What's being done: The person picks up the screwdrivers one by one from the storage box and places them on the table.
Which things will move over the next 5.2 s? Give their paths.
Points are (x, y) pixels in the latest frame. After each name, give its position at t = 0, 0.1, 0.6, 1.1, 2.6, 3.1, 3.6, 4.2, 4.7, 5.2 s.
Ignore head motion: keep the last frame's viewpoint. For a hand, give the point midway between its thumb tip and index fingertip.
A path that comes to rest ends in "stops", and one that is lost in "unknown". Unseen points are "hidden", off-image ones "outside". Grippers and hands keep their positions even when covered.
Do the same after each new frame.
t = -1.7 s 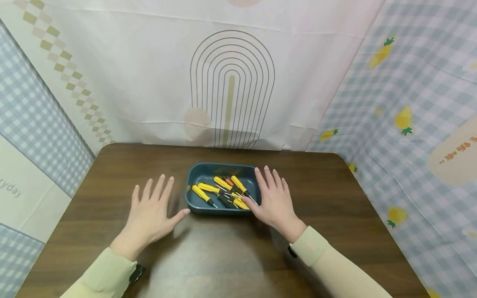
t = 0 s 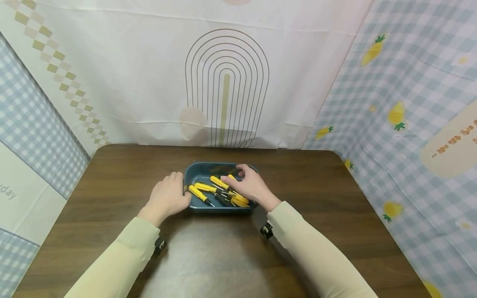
yellow and black screwdriver: (233, 179) (233, 179) (233, 179) (234, 182) (233, 174) (257, 165) (273, 175) (276, 185) stops
right hand: (232, 172) (232, 174) (230, 175) (230, 179) (233, 173) (258, 160) (275, 169) (278, 180) stops

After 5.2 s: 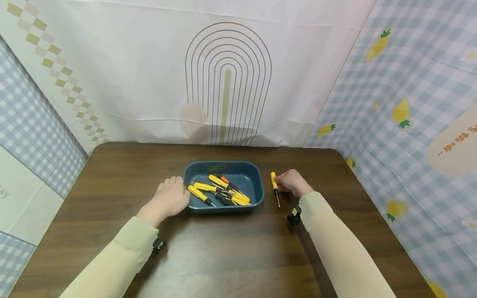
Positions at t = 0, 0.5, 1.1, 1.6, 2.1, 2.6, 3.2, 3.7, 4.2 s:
right hand: (276, 181) (277, 182) (278, 182) (278, 181) (278, 170) (254, 161) (227, 174) (224, 181) (223, 184)

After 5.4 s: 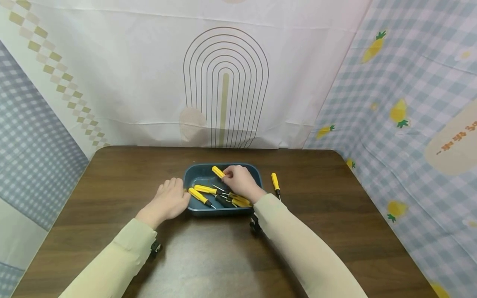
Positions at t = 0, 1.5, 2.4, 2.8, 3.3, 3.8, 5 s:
yellow and black screwdriver: (225, 177) (262, 166) (280, 176) (283, 184) (282, 187) stops
right hand: (224, 177) (263, 162) (281, 173) (285, 179) (284, 184) (284, 183) (283, 174)

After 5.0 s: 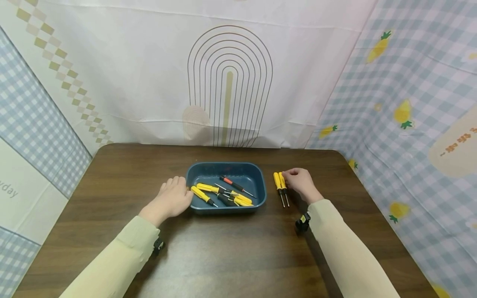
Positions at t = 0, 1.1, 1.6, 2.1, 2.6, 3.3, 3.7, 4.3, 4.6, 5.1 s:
yellow and black screwdriver: (215, 190) (215, 190) (215, 190) (215, 190) (212, 190) (215, 185) (224, 175) (256, 165) (271, 167) (284, 174)
right hand: (285, 173) (242, 167) (218, 177) (212, 184) (210, 187) (212, 185) (223, 175) (255, 161) (269, 162) (283, 167)

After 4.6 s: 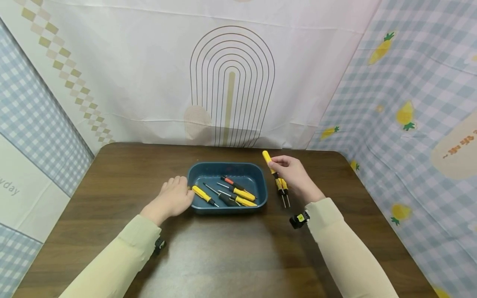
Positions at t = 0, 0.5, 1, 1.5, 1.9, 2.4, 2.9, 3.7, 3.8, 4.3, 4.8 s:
yellow and black screwdriver: (272, 167) (285, 174) (292, 182) (292, 186) stops
right hand: (270, 162) (285, 168) (293, 175) (291, 181) (291, 183) (292, 184) (293, 182) (291, 182) (291, 182) (293, 177) (283, 167)

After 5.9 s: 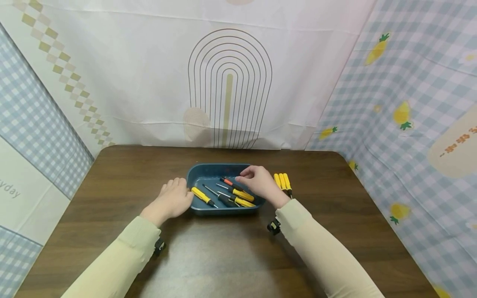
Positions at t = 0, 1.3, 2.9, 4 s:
yellow and black screwdriver: (236, 192) (235, 192) (237, 179) (288, 176)
right hand: (241, 178) (235, 191) (238, 177) (289, 172)

